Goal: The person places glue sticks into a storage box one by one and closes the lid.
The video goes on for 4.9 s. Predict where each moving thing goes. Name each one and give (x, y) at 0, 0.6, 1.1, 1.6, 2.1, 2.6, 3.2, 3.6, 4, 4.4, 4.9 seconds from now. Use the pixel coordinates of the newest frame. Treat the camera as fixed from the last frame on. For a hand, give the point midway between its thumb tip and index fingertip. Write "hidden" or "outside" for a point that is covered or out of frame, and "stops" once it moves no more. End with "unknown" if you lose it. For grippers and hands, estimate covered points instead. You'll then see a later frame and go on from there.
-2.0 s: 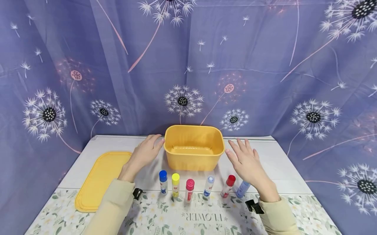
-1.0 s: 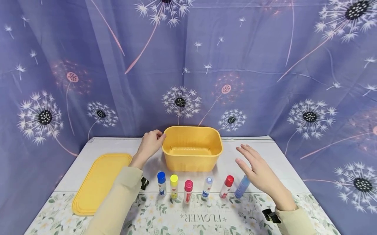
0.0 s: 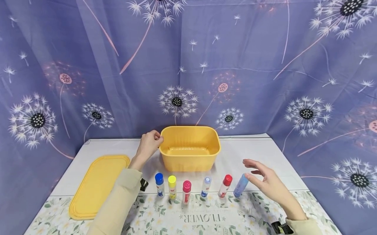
translucent blue glue stick: (242, 185) (242, 185) (242, 185) (241, 185) (243, 177) (239, 161) (227, 147) (215, 139) (206, 132) (202, 132) (197, 135)
right hand: (246, 167) (245, 178) (246, 180) (245, 180) (247, 172) (244, 156) (231, 142) (218, 134) (210, 126) (205, 127) (200, 131)

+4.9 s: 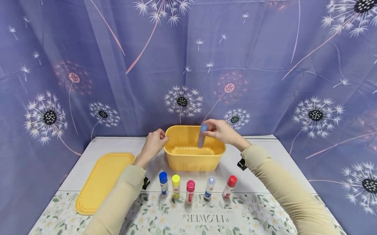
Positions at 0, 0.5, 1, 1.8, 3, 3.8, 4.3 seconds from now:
translucent blue glue stick: (202, 136) (199, 141) (198, 144) stops
right hand: (205, 131) (202, 135) (200, 137) (199, 139) (198, 140) (210, 136) (223, 148)

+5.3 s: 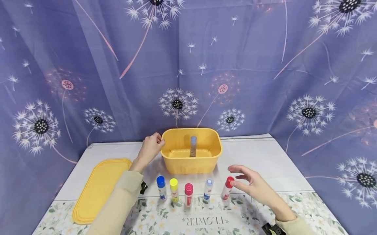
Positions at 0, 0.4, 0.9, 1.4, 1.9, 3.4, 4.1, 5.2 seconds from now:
red-capped glue stick: (227, 188) (227, 188) (227, 188) (227, 188) (227, 188) (216, 134) (207, 137) (200, 144)
right hand: (232, 176) (229, 181) (229, 184) (231, 183) (230, 183) (219, 128) (209, 132) (202, 139)

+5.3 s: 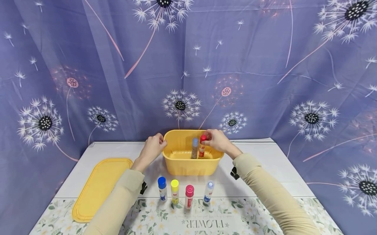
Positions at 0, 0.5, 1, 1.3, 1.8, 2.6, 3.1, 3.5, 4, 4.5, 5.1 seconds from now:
right hand: (204, 140) (204, 141) (203, 142) (202, 143) (203, 144) (204, 144) (203, 144) (203, 139) (206, 134) (217, 145) (211, 172)

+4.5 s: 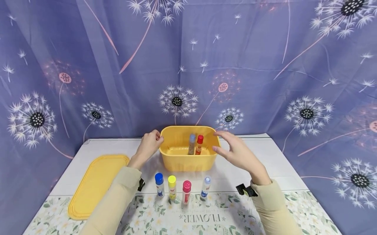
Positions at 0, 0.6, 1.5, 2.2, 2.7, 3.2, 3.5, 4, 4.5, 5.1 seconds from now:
white and blue glue stick with pale cap: (206, 187) (206, 187) (206, 187) (205, 187) (206, 185) (211, 170) (213, 160) (217, 139) (212, 135) (208, 140)
right hand: (215, 141) (208, 168) (205, 182) (207, 184) (208, 182) (212, 167) (215, 154) (220, 129) (213, 129) (210, 134)

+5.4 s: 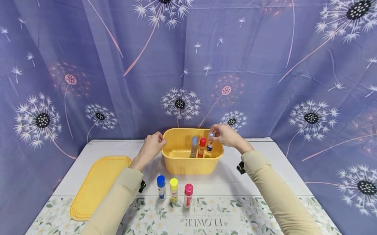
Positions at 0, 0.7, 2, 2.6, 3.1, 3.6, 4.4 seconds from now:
right hand: (212, 137) (212, 141) (212, 142) (211, 142) (210, 140) (210, 130) (224, 132)

